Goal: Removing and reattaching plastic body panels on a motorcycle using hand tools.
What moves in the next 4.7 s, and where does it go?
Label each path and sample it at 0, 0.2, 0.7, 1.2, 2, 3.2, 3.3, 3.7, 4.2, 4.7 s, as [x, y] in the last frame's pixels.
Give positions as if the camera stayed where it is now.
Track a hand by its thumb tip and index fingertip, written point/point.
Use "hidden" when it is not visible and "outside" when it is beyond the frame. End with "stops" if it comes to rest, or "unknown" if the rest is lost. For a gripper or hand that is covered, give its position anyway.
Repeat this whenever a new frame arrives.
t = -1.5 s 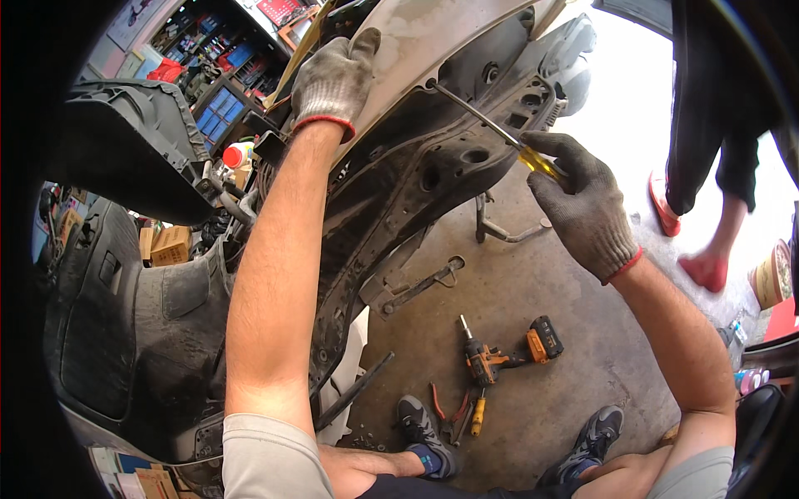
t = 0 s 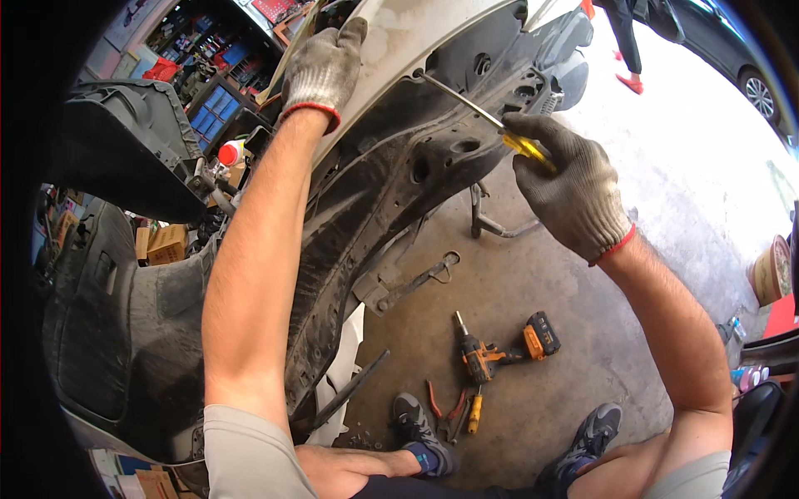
yellow-handled screwdriver: [502, 128] [501, 127] [492, 129] [492, 128] [525, 141] [577, 121] [575, 120] [579, 122] [582, 127] [582, 131]
white plastic side body panel: [395, 44] [388, 59] [357, 91] [355, 94] [391, 45] [405, 18] [403, 18] [395, 33] [356, 74] [365, 73]
left hand: [360, 22]/[340, 46] [363, 13]/[349, 42] [358, 12]/[343, 16] [354, 11]/[343, 17] [361, 26]/[342, 32] [346, 34]/[335, 45] [344, 36]/[330, 47] [352, 30]/[338, 38] [348, 30]/[332, 35] [352, 35]/[341, 36]
right hand: [521, 155]/[515, 128] [521, 157]/[517, 126] [510, 157]/[510, 128] [509, 155]/[507, 127] [552, 177]/[545, 152] [602, 137]/[588, 137] [600, 135]/[587, 133] [605, 137]/[594, 139] [609, 142]/[597, 134] [609, 143]/[598, 135]

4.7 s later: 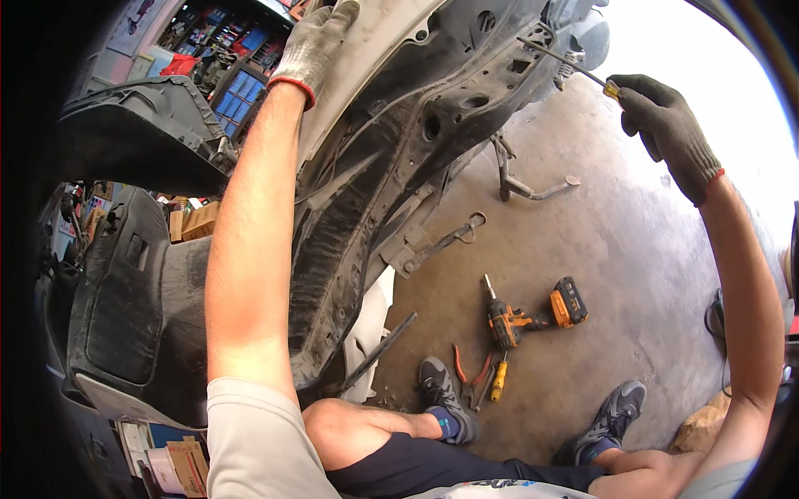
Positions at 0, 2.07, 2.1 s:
yellow-handled screwdriver: [594, 79] hidden [791, 319]
white plastic side body panel: [372, 40] [535, 2] outside
left hand: [351, 7]/[344, 9] [372, 75]/[352, 83] [373, 73]/[352, 83]
right hand: [622, 89]/[614, 84] [788, 294]/[781, 282] [787, 278]/[778, 266]

